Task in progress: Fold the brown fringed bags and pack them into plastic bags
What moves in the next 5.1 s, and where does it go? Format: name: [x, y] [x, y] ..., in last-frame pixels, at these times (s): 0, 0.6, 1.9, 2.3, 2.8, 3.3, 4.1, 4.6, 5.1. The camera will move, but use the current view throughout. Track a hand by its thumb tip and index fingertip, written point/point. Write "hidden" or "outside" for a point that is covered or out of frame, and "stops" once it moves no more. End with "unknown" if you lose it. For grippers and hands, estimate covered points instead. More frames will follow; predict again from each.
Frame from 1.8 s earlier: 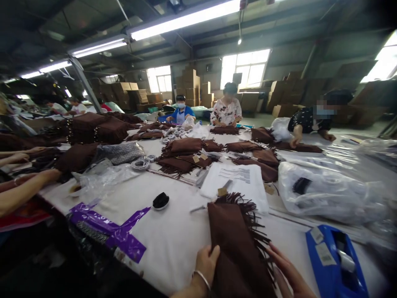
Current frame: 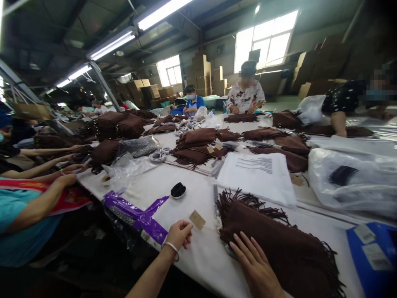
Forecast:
brown fringed bag: [273, 244] [277, 249] [276, 255] [274, 248] [273, 247] [273, 248] [277, 251] [271, 246] [267, 242]
brown cardboard tag: [197, 219] [201, 231] [201, 231] [202, 230] [196, 230] [213, 230] [241, 231] hidden hidden
left hand: [193, 223]/[191, 230] [219, 197]/[216, 204] [237, 262]/[234, 259] [203, 239]/[205, 226] [193, 225]/[194, 230] [238, 226]/[238, 230] [233, 235]/[234, 237] [229, 233]/[230, 234] [219, 216]/[237, 228]
right hand: [250, 261]/[232, 245] [253, 259]/[235, 240] [245, 264]/[236, 240] [252, 254]/[235, 234] [256, 262]/[239, 244] [253, 271]/[239, 253] [250, 269]/[240, 246] [253, 260]/[236, 242] [253, 258]/[237, 240]

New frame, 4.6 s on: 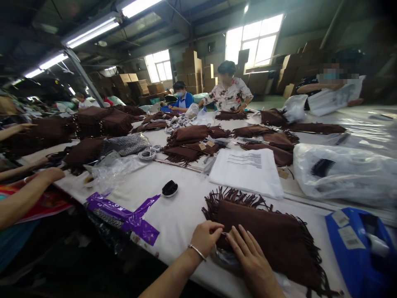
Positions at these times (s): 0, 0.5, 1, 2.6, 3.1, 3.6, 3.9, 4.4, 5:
brown fringed bag: [262, 238] [259, 234] [256, 236] [263, 246] [251, 232] [250, 228] [251, 222] [242, 222] [250, 232]
left hand: [222, 229]/[223, 229] [211, 213]/[230, 223] [218, 212]/[219, 202] [277, 282]/[287, 280] [254, 242]/[253, 251] unknown
right hand: [245, 253]/[229, 237] [245, 251]/[230, 234] [230, 262]/[218, 248] [346, 256]/[300, 229] [285, 259]/[273, 238] [297, 218]/[285, 227] [273, 201]/[266, 214] [270, 216]/[260, 218] [301, 210]/[288, 216]

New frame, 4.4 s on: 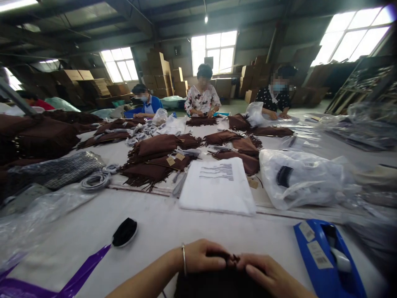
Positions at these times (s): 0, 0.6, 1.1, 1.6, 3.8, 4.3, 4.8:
brown fringed bag: [217, 281] outside outside outside hidden [196, 283] [196, 283]
clear plastic bag: [216, 185] [216, 185] [216, 185] [216, 185] [219, 190] [221, 191] [229, 199]
left hand: [227, 267]/[234, 260] [210, 247]/[213, 245] [223, 257]/[222, 264] outside/[251, 297] [203, 210]/[201, 212] [210, 209]/[209, 209] [202, 186]/[206, 191]
right hand: [248, 268]/[238, 269] [278, 246]/[265, 248] [239, 251]/[234, 266] unknown

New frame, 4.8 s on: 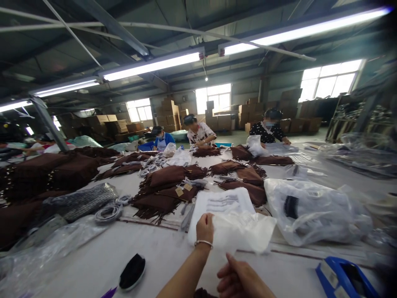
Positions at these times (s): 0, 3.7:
brown fringed bag: [203, 294] outside
clear plastic bag: [239, 231] outside
left hand: [211, 216]/[215, 221] outside
right hand: [229, 252]/[220, 272] outside

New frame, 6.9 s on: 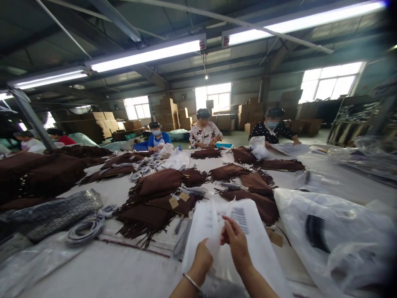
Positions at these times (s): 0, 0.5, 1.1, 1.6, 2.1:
left hand: [219, 244]/[221, 245] [211, 259]/[216, 245] [210, 240]/[212, 234] [225, 237]/[229, 229] [179, 213]/[180, 214]
right hand: [229, 225]/[226, 220] [226, 248]/[220, 233] [232, 250]/[221, 231] [230, 252]/[221, 234] [227, 252]/[221, 233]

